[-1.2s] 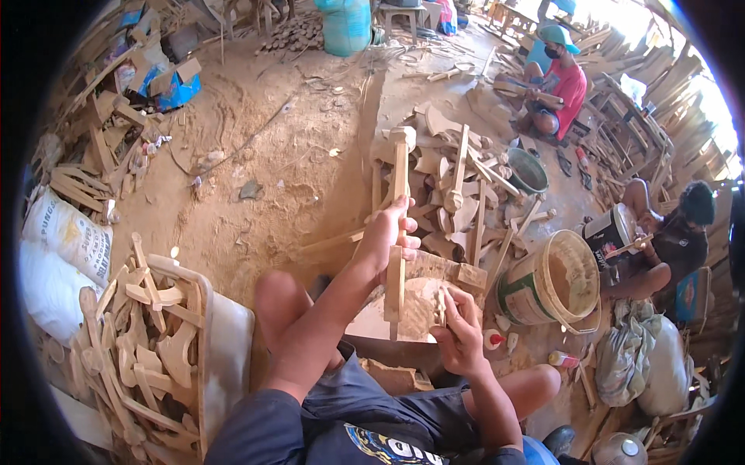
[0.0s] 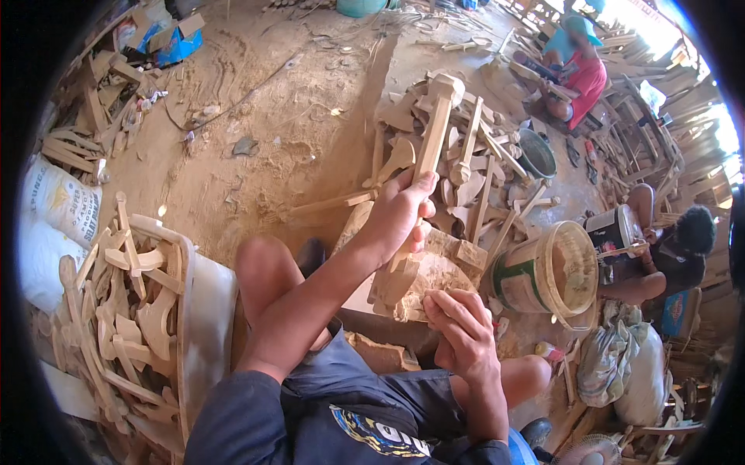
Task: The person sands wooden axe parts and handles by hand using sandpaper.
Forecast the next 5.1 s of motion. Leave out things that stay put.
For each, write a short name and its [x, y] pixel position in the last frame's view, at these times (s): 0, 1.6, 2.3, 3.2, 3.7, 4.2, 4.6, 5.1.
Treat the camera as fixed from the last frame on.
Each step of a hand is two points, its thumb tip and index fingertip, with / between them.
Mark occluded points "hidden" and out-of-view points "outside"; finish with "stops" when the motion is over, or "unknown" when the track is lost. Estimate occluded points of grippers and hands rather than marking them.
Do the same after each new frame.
small flat tan sanding piece: [416, 307] [455, 289] [423, 315] [433, 305] [426, 301] [428, 297] [429, 297] [425, 293]
left hand: [431, 172]/[436, 182] [424, 163]/[430, 176] [425, 164]/[426, 176] [423, 161]/[418, 180] [418, 157]/[415, 176] [411, 150]/[410, 167] [417, 152]/[415, 169] [408, 145]/[406, 161]
right hand: [440, 334]/[429, 303] [454, 314]/[463, 299] [444, 318]/[443, 306] [440, 310]/[436, 316] [440, 315]/[443, 302] [442, 319]/[442, 303] [445, 326]/[446, 301] [441, 317]/[441, 298]

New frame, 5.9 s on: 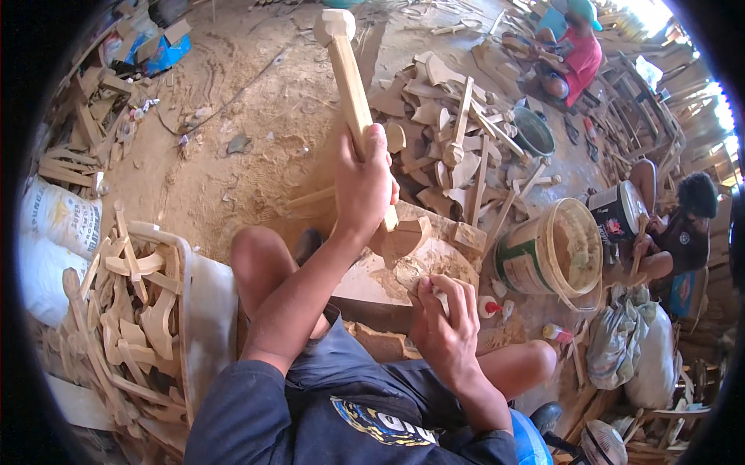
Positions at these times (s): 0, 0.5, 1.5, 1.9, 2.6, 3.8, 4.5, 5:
wooden toy axe: [380, 188] [375, 184] [378, 200] [388, 216] [380, 208] [380, 215] [380, 210] [381, 205]
small flat tan sanding piece: [411, 276] [412, 270] [480, 243] [438, 263] [436, 267] [413, 270] [410, 262] [418, 264]
left hand: [375, 125]/[375, 142] [381, 122]/[375, 130] [356, 115]/[368, 108] [362, 120]/[362, 154] [345, 111]/[345, 143] [363, 120]/[357, 152] [358, 111]/[354, 144] [350, 108]/[346, 144]
right hand: [426, 300]/[424, 285] [424, 294]/[425, 281] [475, 265]/[489, 254] [443, 286]/[450, 269] [444, 291]/[448, 275] [427, 303]/[427, 280] [423, 294]/[424, 271] [433, 288]/[433, 275]

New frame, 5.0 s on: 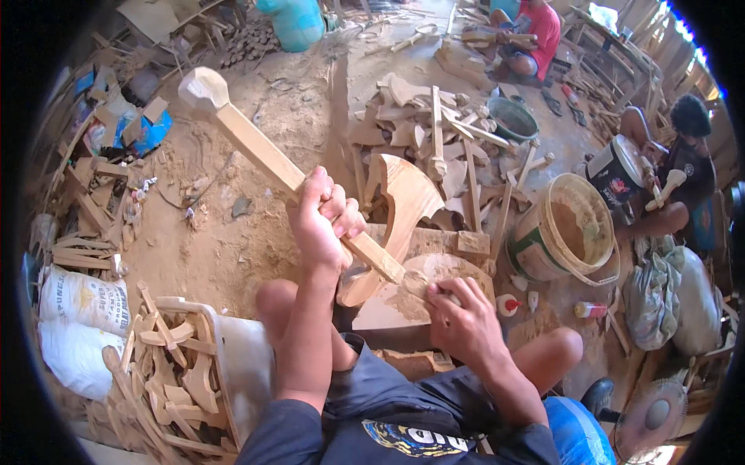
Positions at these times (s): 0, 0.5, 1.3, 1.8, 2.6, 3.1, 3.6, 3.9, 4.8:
wooden toy axe: [363, 244] [424, 245] [444, 195] [408, 199] [436, 226] [433, 229] [433, 234] [440, 242] [446, 243]
small flat tan sanding piece: [417, 286] [573, 239] [472, 269] [479, 264] [456, 238] [459, 245] [471, 245] [471, 233] [474, 236]
left hand: [312, 166]/[318, 198] [426, 233]/[410, 239] [414, 206]/[408, 198] [382, 191]/[420, 219] [415, 231]/[451, 250] [413, 231]/[444, 254] [414, 230]/[439, 261] [421, 239]/[444, 271] [432, 249]/[456, 271]
right hand: [437, 305]/[432, 293] [573, 242]/[560, 236] [438, 290]/[455, 285] [456, 277]/[483, 242] [453, 267]/[469, 236] [460, 276]/[472, 254] [468, 271]/[479, 256] [469, 267]/[483, 245] [464, 272]/[477, 250]

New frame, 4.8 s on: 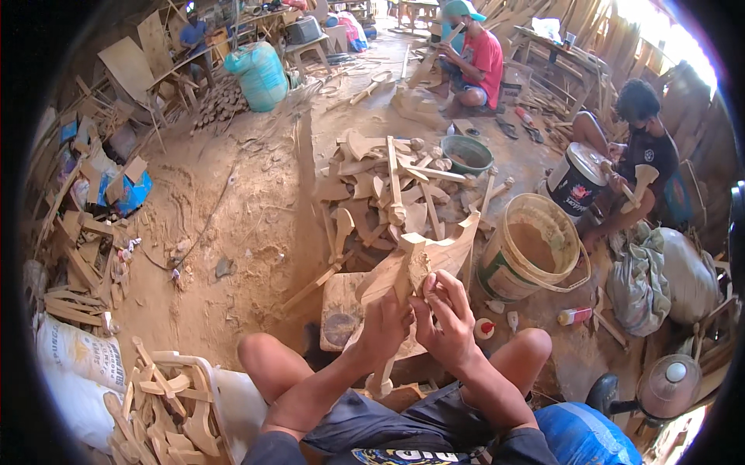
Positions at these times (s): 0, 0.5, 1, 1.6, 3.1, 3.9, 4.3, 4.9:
wooden toy axe: [402, 279] [402, 278] [377, 272] [411, 329] [318, 286] [312, 285] [309, 287] [328, 283]
small flat tan sanding piece: [419, 269] [421, 270] [476, 244] [508, 264] [361, 316] [363, 317] [361, 326] [369, 322]
left hand: [389, 286]/[415, 302] [385, 289]/[401, 308] [352, 270]/[379, 292] [394, 280]/[404, 288] [292, 232]/[320, 251] [278, 231]/[305, 243] [276, 232]/[300, 247] [305, 238]/[331, 250]
right hand: [416, 300]/[423, 279] [425, 299]/[429, 289] [474, 268]/[474, 256] [472, 289]/[475, 253] [379, 343]/[367, 312] [370, 331]/[372, 320] [381, 330]/[376, 329] [402, 331]/[381, 322]

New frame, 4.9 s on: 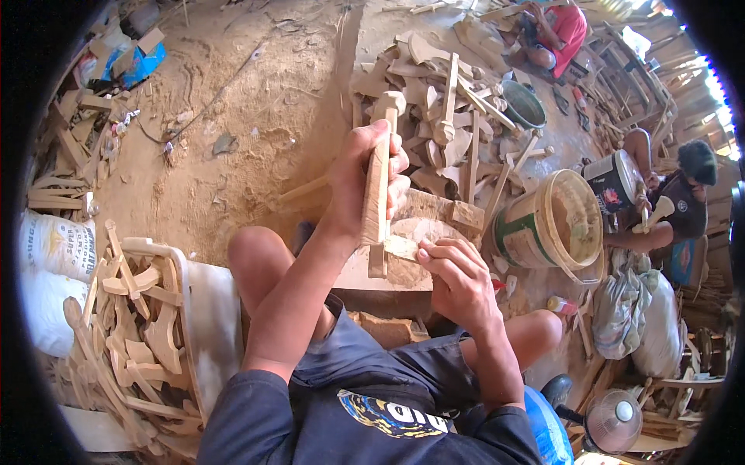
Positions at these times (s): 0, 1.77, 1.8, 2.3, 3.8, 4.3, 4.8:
wooden toy axe: [377, 186] [378, 200] [375, 201] [382, 203] [376, 196] [398, 209] [397, 204]
small flat tan sanding piece: [403, 248] [394, 278] [391, 287] [406, 257] [406, 255] [420, 259] [415, 256]
left hand: [364, 120]/[396, 146] [367, 129]/[401, 158] [364, 126]/[398, 156] [382, 129]/[405, 159] [353, 122]/[391, 145] [390, 136]/[404, 160] [399, 141]/[416, 169]
right hand: [437, 269]/[421, 253] [433, 286]/[419, 275] [432, 289]/[418, 280] [431, 282]/[424, 264] [432, 265]/[427, 264] [439, 269]/[432, 265] [440, 261]/[441, 266]

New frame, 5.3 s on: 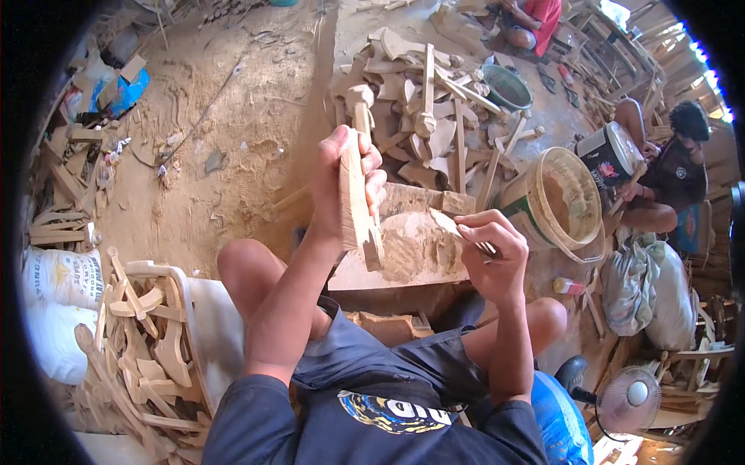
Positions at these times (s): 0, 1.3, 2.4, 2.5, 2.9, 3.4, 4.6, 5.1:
wooden toy axe: [357, 192] [442, 188] [353, 233] [344, 238] [348, 247] [339, 250] [373, 254] [374, 253]
small flat tan sanding piece: [446, 223] [452, 223] [415, 204] [409, 203] [384, 212] [392, 222] [423, 221] [424, 221]
left hand: [329, 125]/[368, 147] [407, 157]/[386, 132] [351, 153]/[366, 149] [350, 142]/[354, 167] [353, 149]/[357, 183] [337, 165]/[343, 195] [382, 190]/[386, 217] [375, 193]/[380, 219]
right hand: [466, 242]/[459, 235] [413, 235]/[424, 233] [410, 226]/[416, 191] [405, 227]/[411, 194] [382, 229]/[388, 210] [410, 235]/[405, 218] [443, 240]/[436, 225] [443, 241]/[440, 237]

